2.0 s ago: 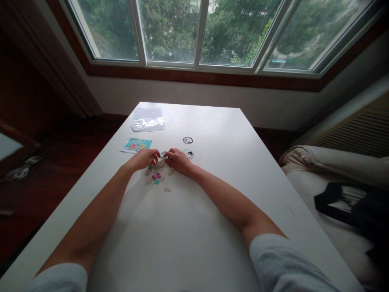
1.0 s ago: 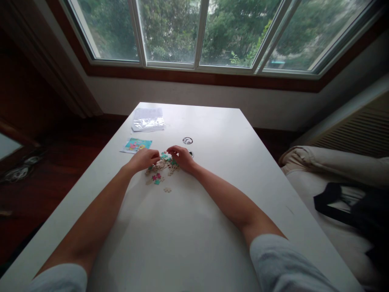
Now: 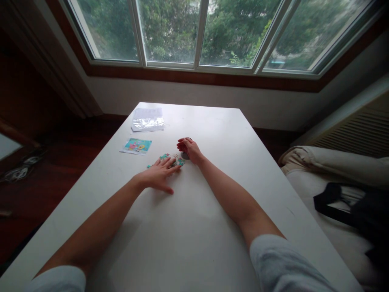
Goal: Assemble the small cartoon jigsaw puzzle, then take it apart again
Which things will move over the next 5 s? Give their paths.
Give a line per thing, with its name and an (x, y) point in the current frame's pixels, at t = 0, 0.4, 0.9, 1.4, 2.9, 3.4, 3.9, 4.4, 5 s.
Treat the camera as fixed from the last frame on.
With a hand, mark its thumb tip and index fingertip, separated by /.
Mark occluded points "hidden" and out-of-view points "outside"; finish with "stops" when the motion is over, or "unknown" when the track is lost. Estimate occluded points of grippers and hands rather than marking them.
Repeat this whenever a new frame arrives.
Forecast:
pile of small jigsaw puzzle pieces: (167, 165) (167, 167) (160, 167) (165, 164) (171, 158) (172, 157) (170, 156) (168, 157) (166, 159)
left hand: (172, 192)/(182, 165) (177, 170)/(182, 160) (176, 165)/(179, 161) (166, 169)/(166, 155) (177, 161)/(175, 152) (183, 162)/(177, 149) (181, 158)/(183, 151) (180, 158)/(180, 156) (179, 158)/(178, 158)
right hand: (182, 139)/(180, 142) (183, 138)/(180, 142) (183, 138)/(180, 142) (172, 150)/(168, 146) (203, 132)/(196, 134) (199, 133)/(191, 134) stops

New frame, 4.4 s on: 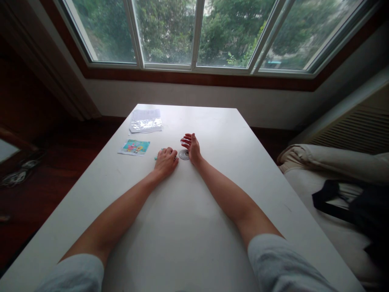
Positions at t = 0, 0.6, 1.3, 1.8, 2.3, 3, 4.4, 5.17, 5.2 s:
left hand: (177, 158)/(177, 156) (177, 159)/(175, 159) (165, 149)/(169, 148) (164, 146)/(164, 152) (162, 147)/(164, 148) (160, 145)/(161, 152) (159, 162)/(159, 157) (154, 156)/(158, 155) (154, 156)/(158, 154)
right hand: (194, 134)/(186, 136) (193, 133)/(185, 137) (193, 133)/(184, 137) (173, 151)/(173, 153) (170, 167)/(167, 162) (174, 163)/(169, 159) (173, 159)/(171, 159) (170, 155)/(169, 152) (169, 155)/(169, 151)

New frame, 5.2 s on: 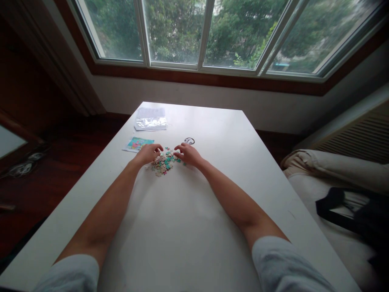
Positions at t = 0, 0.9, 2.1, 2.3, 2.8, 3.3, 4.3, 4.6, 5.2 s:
pile of small jigsaw puzzle pieces: (165, 161) (165, 163) (168, 163) (170, 163) (174, 160) (174, 157) stops
left hand: (160, 154)/(164, 153) (160, 163)/(163, 159) (167, 174)/(167, 156) (178, 179)/(174, 157) (184, 164)/(177, 149) (179, 158)/(179, 155) (179, 160)/(175, 150) (177, 157)/(180, 152) (179, 156)/(178, 149)
right hand: (174, 154)/(175, 150) (172, 155)/(173, 156) (181, 141)/(176, 142) (185, 139)/(179, 141) (190, 138)/(182, 140) (185, 140)/(178, 143) (195, 137)/(187, 135) (197, 137)/(189, 137) (192, 137)/(185, 135)

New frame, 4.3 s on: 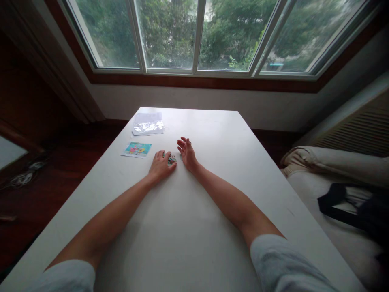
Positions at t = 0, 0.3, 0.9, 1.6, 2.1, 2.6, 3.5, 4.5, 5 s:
left hand: (175, 163)/(170, 153) (173, 159)/(176, 154) (174, 158)/(174, 152) (174, 158)/(172, 152) (174, 158)/(175, 152) (175, 158)/(175, 152) (179, 156)/(175, 154) stops
right hand: (189, 139)/(181, 138) (190, 139)/(183, 139) (186, 139)/(179, 137) (173, 142)/(171, 139) (189, 136)/(185, 138) (185, 138)/(182, 141) stops

